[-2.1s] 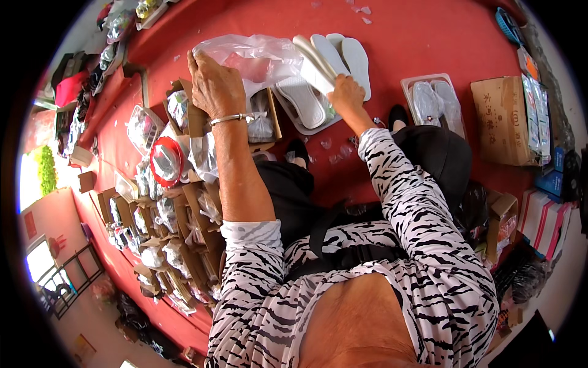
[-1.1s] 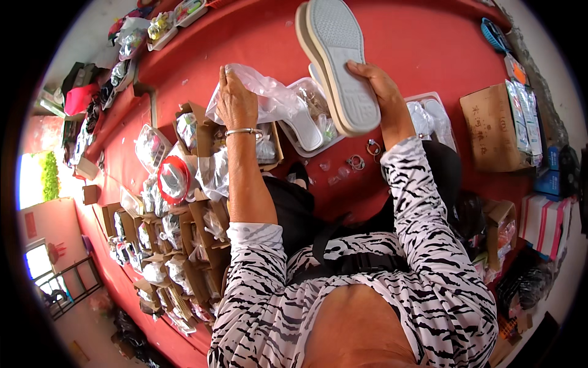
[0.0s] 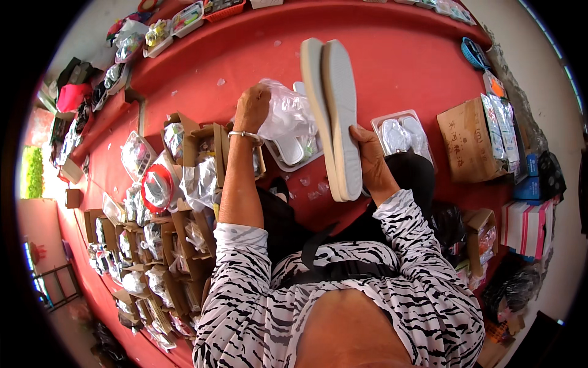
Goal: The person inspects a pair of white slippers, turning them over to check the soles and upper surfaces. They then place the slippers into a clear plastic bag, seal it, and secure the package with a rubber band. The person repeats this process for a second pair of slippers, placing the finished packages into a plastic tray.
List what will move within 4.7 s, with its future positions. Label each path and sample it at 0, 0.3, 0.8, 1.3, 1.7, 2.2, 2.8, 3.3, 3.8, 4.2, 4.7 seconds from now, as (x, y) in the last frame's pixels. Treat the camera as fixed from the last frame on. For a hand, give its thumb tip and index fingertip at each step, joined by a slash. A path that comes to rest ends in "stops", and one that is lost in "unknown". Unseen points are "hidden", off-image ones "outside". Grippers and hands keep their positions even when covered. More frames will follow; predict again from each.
pair of white slipper soles: (333, 118) (361, 93) (297, 61) (293, 88) (293, 91) (290, 88) (284, 91) (275, 88) (290, 81) (325, 78) (363, 77)
clear plastic bag: (287, 112) (280, 122) (273, 80) (345, 83) (345, 91) (341, 86) (341, 76) (333, 76) (327, 85) (344, 123) (298, 103)
left hand: (265, 90)/(266, 88) (251, 74)/(250, 88) (300, 87)/(311, 77) (284, 79)/(304, 82) (280, 77)/(306, 81) (285, 80)/(307, 78) (268, 86)/(294, 79) (257, 87)/(285, 68) (298, 97)/(311, 82) (340, 113)/(305, 92) (275, 81)/(290, 90)
right hand: (354, 126)/(331, 121) (365, 95)/(353, 86) (308, 98)/(319, 85) (302, 108)/(305, 83) (305, 111)/(303, 84) (306, 114)/(300, 77) (319, 94)/(311, 77) (378, 69)/(392, 57) (339, 74)/(343, 77) (323, 78)/(347, 55) (392, 57)/(395, 52)

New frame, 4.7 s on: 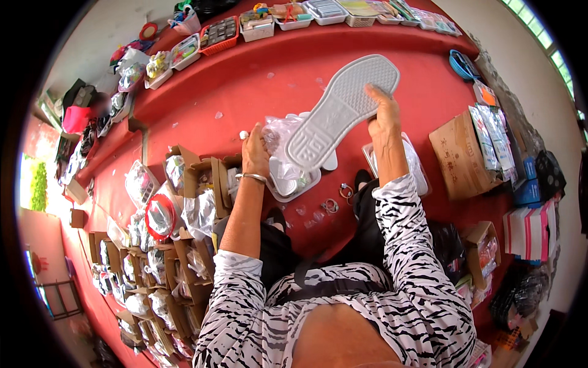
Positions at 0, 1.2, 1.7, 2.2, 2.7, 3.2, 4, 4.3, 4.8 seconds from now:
pair of white slipper soles: (340, 110) (331, 116) (331, 117) (333, 117) (331, 101) (345, 106) (339, 115) stops
clear plastic bag: (283, 140) (310, 168) (317, 167) (318, 168) (308, 157) (286, 164) stops
left hand: (260, 121)/(275, 129) (272, 127)/(277, 127) (274, 131)/(285, 127) (291, 140)/(293, 130) (271, 123)/(276, 118) (267, 135)/(271, 142) (258, 135)/(269, 129) (262, 145)/(266, 128) (257, 131)/(262, 126)
right hand: (365, 87)/(369, 81) (384, 81)/(382, 78) (391, 82)/(391, 76) (387, 83)/(391, 79) (332, 101)/(332, 101) (348, 100)/(346, 97) (342, 110)/(337, 109) stops

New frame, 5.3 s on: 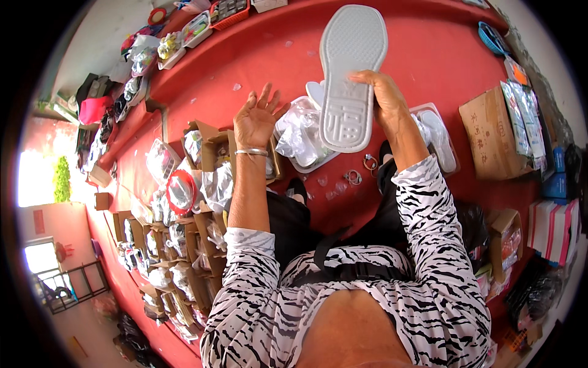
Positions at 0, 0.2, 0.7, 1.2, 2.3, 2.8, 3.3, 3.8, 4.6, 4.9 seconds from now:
pair of white slipper soles: (351, 79) (355, 75) (355, 75) (351, 76) (360, 74) (371, 72) (378, 69) (380, 67) (377, 70) (375, 70)
left hand: (252, 97)/(254, 94) (241, 99)/(242, 96) (234, 104)/(233, 101) (237, 96)/(237, 92) (232, 97)/(233, 94) (240, 95)/(242, 90) stops
right hand: (353, 74)/(346, 73) (361, 69)/(348, 68) (365, 67)/(340, 61) (363, 66)/(338, 63) (372, 64)/(345, 56) (392, 62)/(352, 50) (399, 64)/(359, 47) (405, 63)/(366, 47) (400, 62)/(364, 48) (398, 64)/(362, 50)

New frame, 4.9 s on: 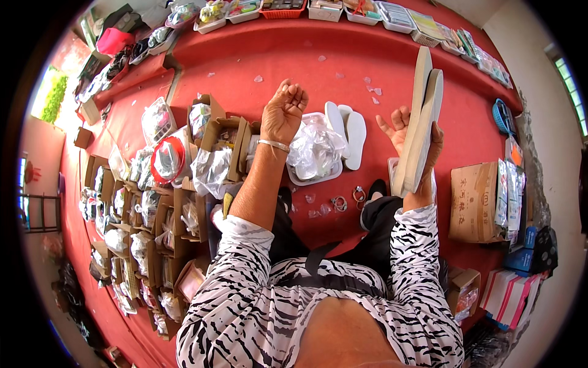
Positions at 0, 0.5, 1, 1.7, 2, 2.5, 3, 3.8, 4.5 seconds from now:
pair of white slipper soles: (418, 122) (417, 123) (415, 123) (415, 122) (413, 121) (410, 117) (405, 119) (402, 115) (393, 117)
left hand: (284, 88)/(287, 82) (286, 87)/(289, 83) (290, 87)/(292, 85) (291, 89)/(293, 88) (294, 90)/(296, 88) (336, 108)/(339, 108) (340, 113)/(346, 114) (349, 126)/(351, 125) (357, 142)/(358, 140)
right hand: (438, 125)/(414, 102) (437, 126)/(412, 102) (434, 124)/(409, 102) (434, 125)/(408, 102) (433, 124)/(406, 100) (427, 120)/(396, 100) (428, 121)/(395, 101) (421, 119)/(401, 102) (417, 119)/(395, 107)

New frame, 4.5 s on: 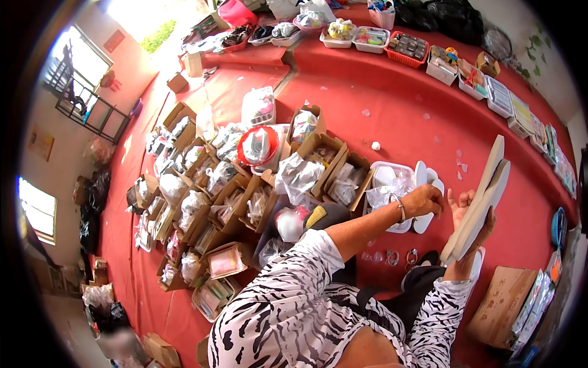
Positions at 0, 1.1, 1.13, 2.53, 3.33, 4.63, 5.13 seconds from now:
pair of white slipper soles: (478, 201) (480, 201) (480, 200) (480, 209) (478, 206) (454, 189) (460, 185)
left hand: (439, 210)/(441, 208) (450, 188)/(442, 200) (449, 187)/(441, 200) (443, 192)/(451, 193) (440, 197)/(453, 183) (447, 191)/(448, 179) (448, 191)/(444, 174)
right hand: (495, 209)/(482, 192) (494, 208)/(479, 185) (494, 209)/(479, 185) (497, 217)/(486, 183) (493, 212)/(476, 179) (454, 198)/(454, 189) (456, 193)/(461, 185)

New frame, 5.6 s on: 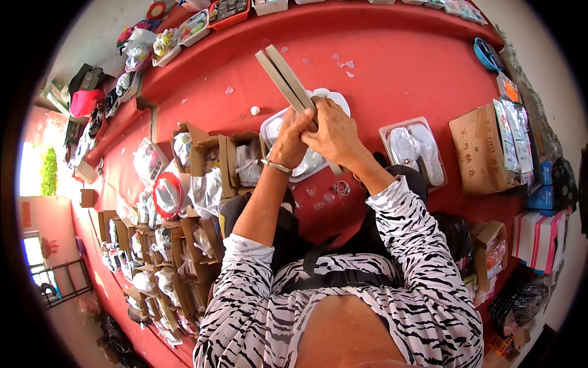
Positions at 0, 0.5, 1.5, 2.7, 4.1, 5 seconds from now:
pair of white slipper soles: (294, 97) (277, 109) (271, 98) (312, 90) (306, 110) (215, 114)
clear plastic bag: (305, 158) (305, 158) (305, 158) (305, 158) (305, 158) (292, 147)
left hand: (307, 110)/(316, 104) (266, 102)/(290, 93) (270, 101)/(291, 94) (248, 105)/(256, 95) (314, 122)/(311, 111) (205, 104)/(205, 100)
right hand: (304, 127)/(316, 99) (305, 112)/(314, 91) (298, 125)/(300, 102) (313, 115)/(315, 86) (308, 89)/(308, 86) (287, 170)/(290, 159)

